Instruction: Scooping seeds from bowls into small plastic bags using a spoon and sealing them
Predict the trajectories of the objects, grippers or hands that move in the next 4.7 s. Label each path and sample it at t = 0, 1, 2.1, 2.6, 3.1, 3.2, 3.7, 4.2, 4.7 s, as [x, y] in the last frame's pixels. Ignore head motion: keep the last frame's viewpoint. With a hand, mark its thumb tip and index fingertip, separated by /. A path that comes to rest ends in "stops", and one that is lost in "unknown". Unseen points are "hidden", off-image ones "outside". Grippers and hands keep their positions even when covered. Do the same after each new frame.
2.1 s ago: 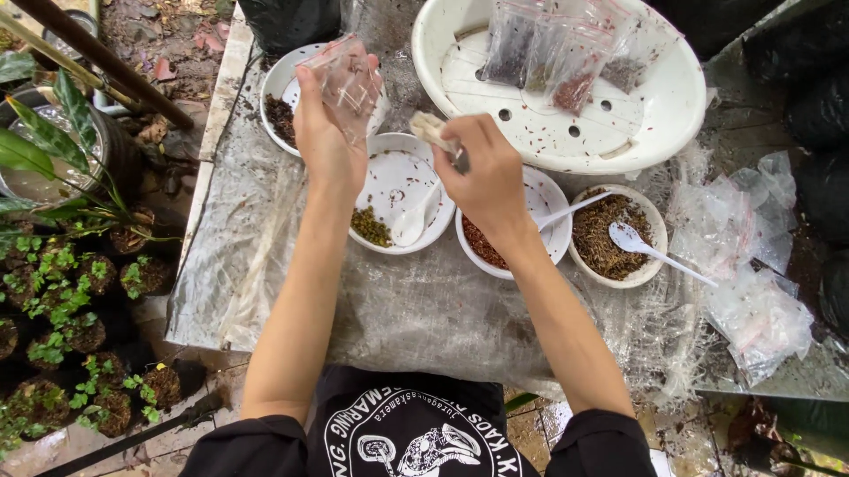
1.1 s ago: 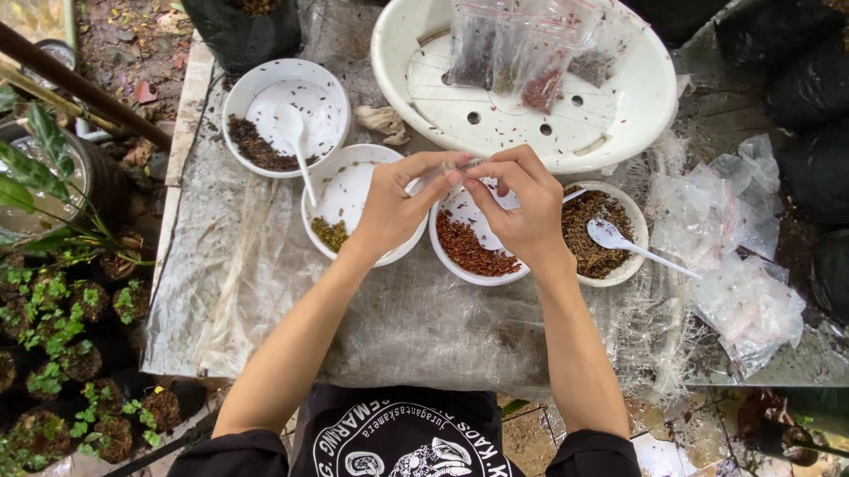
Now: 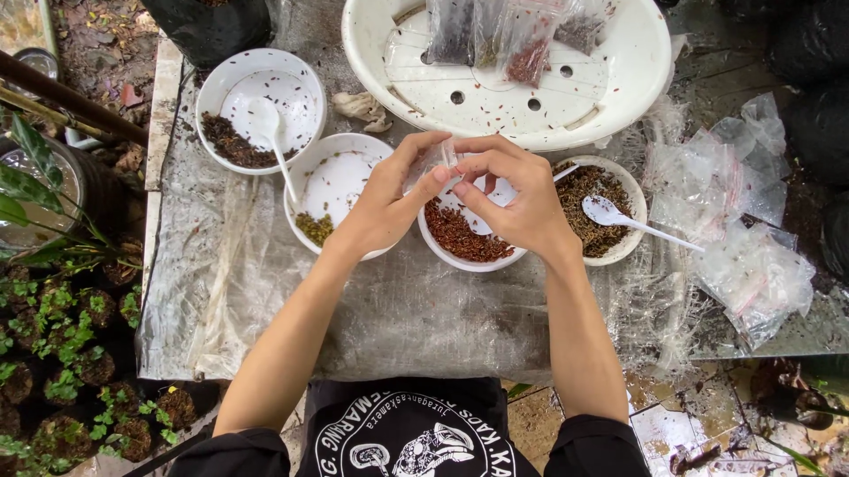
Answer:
white plastic spoon: [558, 176] [520, 201] [519, 191] [526, 179] [523, 148] [508, 156] [497, 153] [526, 142] [529, 147]
left hand: [445, 171]/[448, 134] [436, 160]/[437, 135] [420, 153]/[442, 129] [442, 168]/[453, 151] [454, 175]/[462, 160] [455, 176]/[462, 158] [448, 169]/[448, 154] [430, 154]/[432, 134] [433, 157]/[448, 136]
right hand: [455, 180]/[452, 176] [555, 181]/[582, 174] [550, 168]/[564, 165] [572, 149]/[579, 150] [570, 136]/[577, 138] [542, 141]/[553, 139] [512, 147]/[530, 137] [553, 135]/[576, 127] [563, 150]/[585, 144]

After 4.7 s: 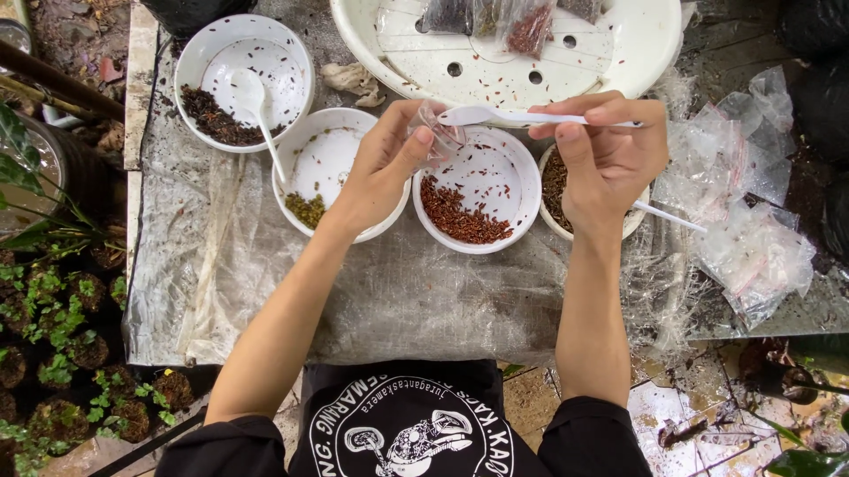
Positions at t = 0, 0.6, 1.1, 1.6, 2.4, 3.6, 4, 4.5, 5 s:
small clear zip bag: [435, 136] [439, 135] [415, 127] [433, 141] [444, 151] [418, 135] [429, 137] stops
white plastic spoon: [533, 118] [518, 129] [538, 155] [511, 169] [537, 113] [538, 116] [557, 119] [506, 154] [507, 148]
left hand: [430, 130]/[446, 108] [433, 135]/[454, 113] [399, 117]/[426, 103] [425, 128]/[446, 127] [441, 145]/[457, 144] [424, 129]/[432, 128] [415, 127]/[445, 124] [414, 122]/[439, 122] [415, 123]/[439, 128]
right hand: [569, 122]/[593, 115] [536, 126]/[550, 125] [552, 136]/[550, 124] [523, 150]/[521, 140] [560, 98]/[572, 94] [569, 111]/[583, 106] [587, 101]/[596, 94] [518, 139]/[520, 131] [522, 130]/[528, 120]

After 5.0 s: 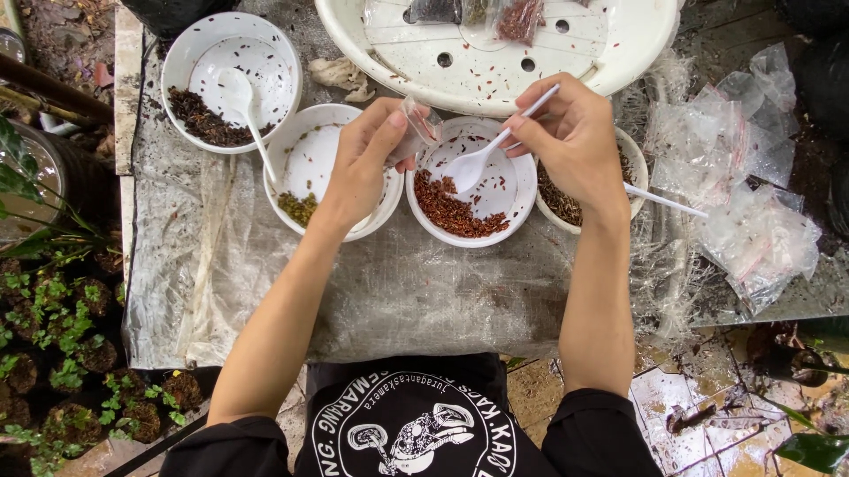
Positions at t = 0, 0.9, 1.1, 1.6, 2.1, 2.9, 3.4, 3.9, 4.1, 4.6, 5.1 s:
small clear zip bag: [414, 131] [416, 135] [415, 136] [412, 137] [400, 133] [382, 127] [397, 123] [408, 125] [415, 128] [428, 134] [429, 140]
white plastic spoon: [499, 139] [487, 126] [482, 121] [493, 116] [546, 91] [529, 104] [506, 127] [467, 151] [492, 135] [545, 96] [499, 116]
left hand: [401, 117]/[427, 122] [429, 133]/[438, 138] [427, 134]/[440, 134] [418, 136]/[438, 130] [380, 103]/[418, 104] [336, 94]/[410, 74] [377, 98]/[418, 98] [389, 106]/[427, 110] [402, 111]/[426, 115] [417, 123]/[434, 138] [447, 147]/[449, 140]
right hand: [513, 120]/[518, 110] [482, 132]/[508, 109] [482, 133]/[504, 112] [498, 120]/[514, 105] [567, 79]/[572, 70] [541, 90]/[543, 81] [509, 117]/[511, 108] [469, 144]/[470, 128] [502, 121]/[504, 110] [568, 79]/[577, 72] [494, 113]/[504, 104]

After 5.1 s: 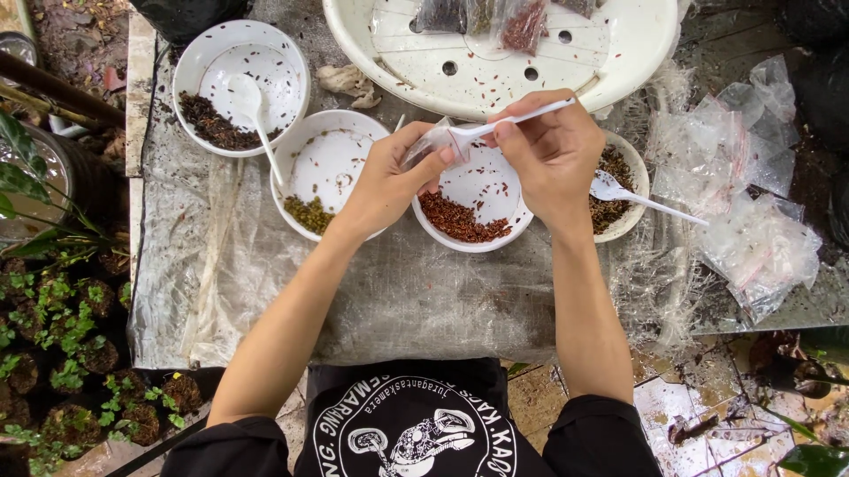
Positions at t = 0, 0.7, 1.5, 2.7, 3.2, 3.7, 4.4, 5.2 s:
small clear zip bag: [435, 146] [421, 142] [415, 140] [435, 149] [438, 162] [436, 158] [424, 152] [429, 163]
white plastic spoon: [504, 123] [535, 115] [526, 152] [552, 107] [521, 133] [522, 134] [507, 141] [529, 131]
left hand: [453, 153]/[454, 146] [429, 135]/[443, 140] [399, 116]/[436, 120] [429, 138]/[450, 133] [430, 143]/[463, 159] [427, 138]/[460, 143] [439, 144]/[451, 155] [414, 134]/[464, 139]
right hand: [499, 120]/[509, 112] [549, 103]/[559, 99] [532, 142]/[527, 135] [569, 94]/[578, 88] [519, 135]/[537, 132] [521, 135]/[539, 130] [505, 143]/[522, 141] [534, 130]/[554, 126]

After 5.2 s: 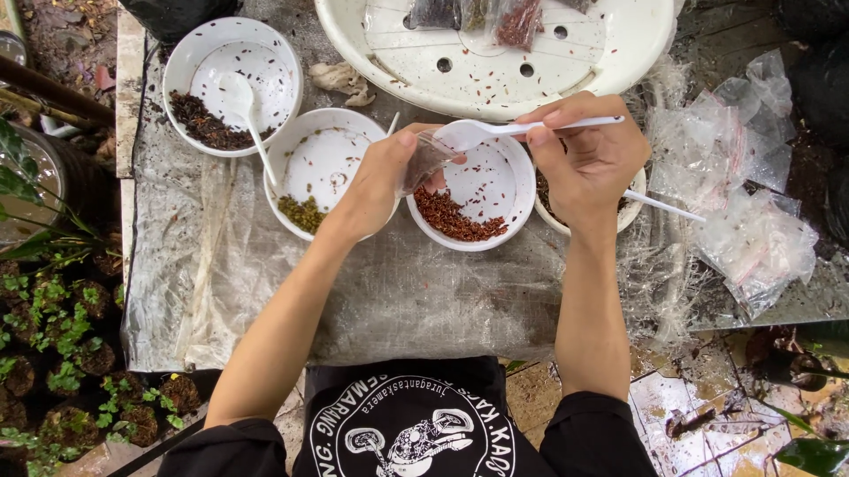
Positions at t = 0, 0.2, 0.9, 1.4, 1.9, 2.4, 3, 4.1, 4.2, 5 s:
small clear zip bag: [424, 160] [432, 162] [404, 147] [375, 126] [394, 131] [414, 136] [424, 142] [421, 148] [421, 146] [423, 155]
white plastic spoon: [525, 127] [521, 137] [584, 94] [519, 135] [523, 157] [482, 163] [544, 116] [490, 138] [492, 137] [510, 130]
left hand: [408, 131]/[459, 136] [425, 146]/[469, 135] [381, 143]/[419, 110] [341, 87]/[391, 77] [377, 102]/[409, 94] [407, 117]/[425, 106] [421, 128]/[433, 125] [427, 145]/[445, 148] [424, 144]/[441, 146] [406, 133]/[457, 131]
right hand: [530, 126]/[551, 122] [525, 133]/[544, 128] [610, 87]/[629, 81] [526, 127]/[526, 127] [526, 146]/[526, 142] [480, 155]/[485, 144] [559, 100]/[566, 92] [493, 142]/[506, 141] [495, 140]/[509, 139] [511, 134]/[524, 131]

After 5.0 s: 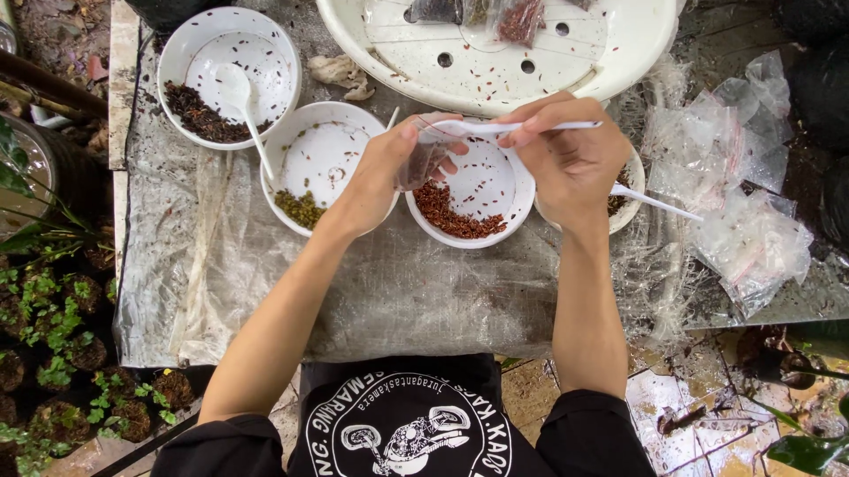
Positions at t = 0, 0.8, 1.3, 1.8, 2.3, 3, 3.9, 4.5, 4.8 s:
small clear zip bag: [424, 151] [438, 141] [441, 146] [439, 148] [428, 150] [418, 144] [408, 143] [422, 142] [424, 142]
white plastic spoon: [513, 127] [534, 158] [512, 169] [561, 118] [504, 137] [528, 123] [508, 145] [492, 156] [535, 126]
left hand: [408, 128]/[459, 127] [435, 153]/[451, 125] [437, 156]/[452, 131] [441, 154]/[456, 138] [451, 160]/[458, 142] [432, 141]/[447, 148] [387, 119]/[442, 117] [417, 128]/[440, 125] [418, 129]/[441, 125]
right hand: [514, 130]/[527, 128] [537, 156]/[529, 151] [513, 158]/[511, 150] [576, 103]/[584, 93] [498, 137]/[511, 143] [534, 119]/[548, 118] [513, 137]/[515, 135] [490, 150]/[496, 142] [546, 109]/[553, 107]

